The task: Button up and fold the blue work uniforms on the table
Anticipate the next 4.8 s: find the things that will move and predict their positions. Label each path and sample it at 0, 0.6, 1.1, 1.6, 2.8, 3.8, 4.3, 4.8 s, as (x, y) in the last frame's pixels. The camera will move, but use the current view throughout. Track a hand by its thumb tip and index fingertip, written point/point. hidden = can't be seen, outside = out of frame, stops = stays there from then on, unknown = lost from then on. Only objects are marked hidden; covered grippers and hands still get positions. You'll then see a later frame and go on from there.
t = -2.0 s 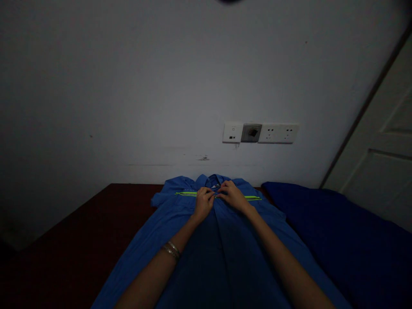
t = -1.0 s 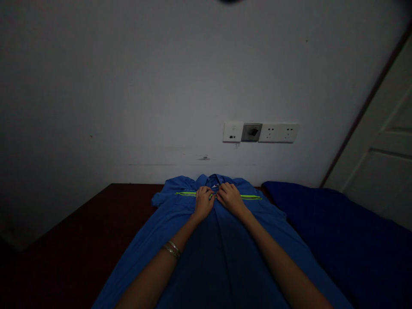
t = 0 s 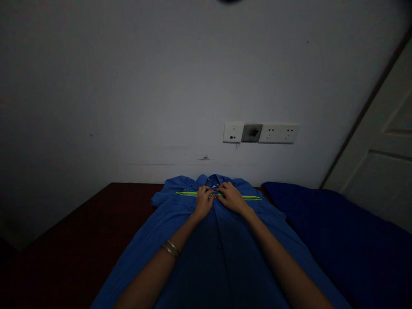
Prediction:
blue work shirt with neon stripe: (220, 239) (217, 240) (218, 247) (219, 251) (218, 249) (217, 239) stops
left hand: (215, 194)/(216, 192) (203, 190)/(206, 186) (207, 197)/(209, 195) (208, 215)/(216, 214) (210, 243)/(222, 226) (185, 210)/(190, 206) (183, 202)/(186, 204) (187, 206)/(188, 204)
right hand: (217, 195)/(216, 191) (223, 190)/(220, 186) (215, 218)/(219, 213) (215, 218)/(219, 214) (190, 209)/(188, 206) (193, 196)/(189, 194) (193, 195)/(190, 193) unknown

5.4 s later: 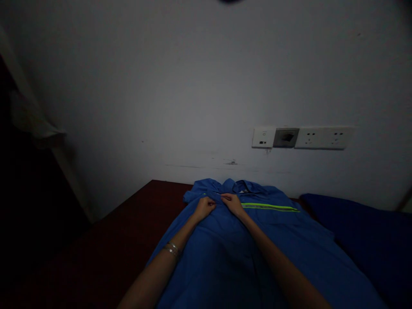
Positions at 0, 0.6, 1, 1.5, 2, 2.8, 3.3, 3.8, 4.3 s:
left hand: (215, 206)/(217, 205) (214, 204)/(217, 205) (215, 201)/(218, 200) (215, 200)/(218, 201) (214, 199)/(217, 200) (215, 199)/(217, 199) (215, 199)/(217, 198) (214, 200)/(211, 197) (214, 200)/(211, 199)

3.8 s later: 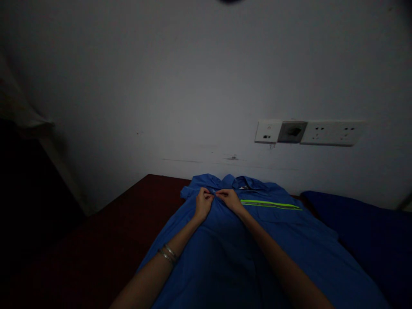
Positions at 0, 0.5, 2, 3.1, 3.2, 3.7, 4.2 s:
left hand: (213, 196)/(210, 194) (213, 197)/(210, 195) (214, 199)/(215, 198) (211, 192)/(211, 191) (208, 188)/(208, 190) (212, 199)/(214, 199) (213, 198)/(215, 197)

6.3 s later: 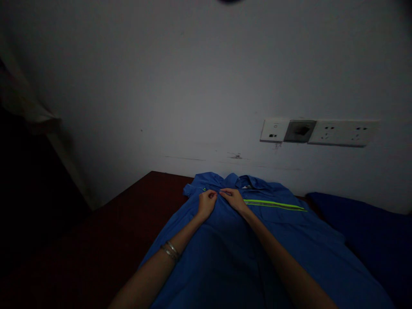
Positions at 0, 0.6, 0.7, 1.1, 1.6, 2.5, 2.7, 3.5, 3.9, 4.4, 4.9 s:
left hand: (216, 195)/(218, 195) (216, 195)/(219, 194) (216, 195)/(219, 194) (217, 195)/(219, 194) (216, 194)/(214, 194) (216, 193)/(211, 191) (214, 191)/(212, 189) (217, 198)/(217, 197) stops

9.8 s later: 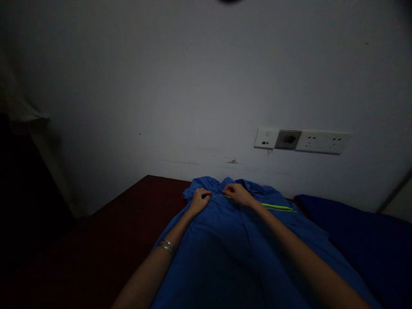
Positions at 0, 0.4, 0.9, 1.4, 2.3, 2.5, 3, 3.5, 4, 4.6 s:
blue work shirt with neon stripe: (245, 245) (248, 248) (248, 249) (250, 249) (248, 244) (247, 243) (248, 242) (246, 236) stops
left hand: (208, 195)/(213, 194) (209, 196)/(215, 194) (220, 213)/(228, 211) (256, 217)/(263, 214) (279, 220)/(276, 222) (277, 218)/(277, 221) (272, 211)/(276, 214) (268, 199)/(272, 199) (267, 202)/(270, 200) (268, 203)/(270, 206)
right hand: (224, 192)/(225, 194) (272, 195)/(270, 198) (287, 208)/(283, 208) (290, 220)/(280, 212) (294, 214)/(286, 213) (294, 213)/(286, 212) (296, 211)/(288, 208) (287, 218)/(281, 217) (281, 218)/(279, 219) (282, 217)/(281, 219)

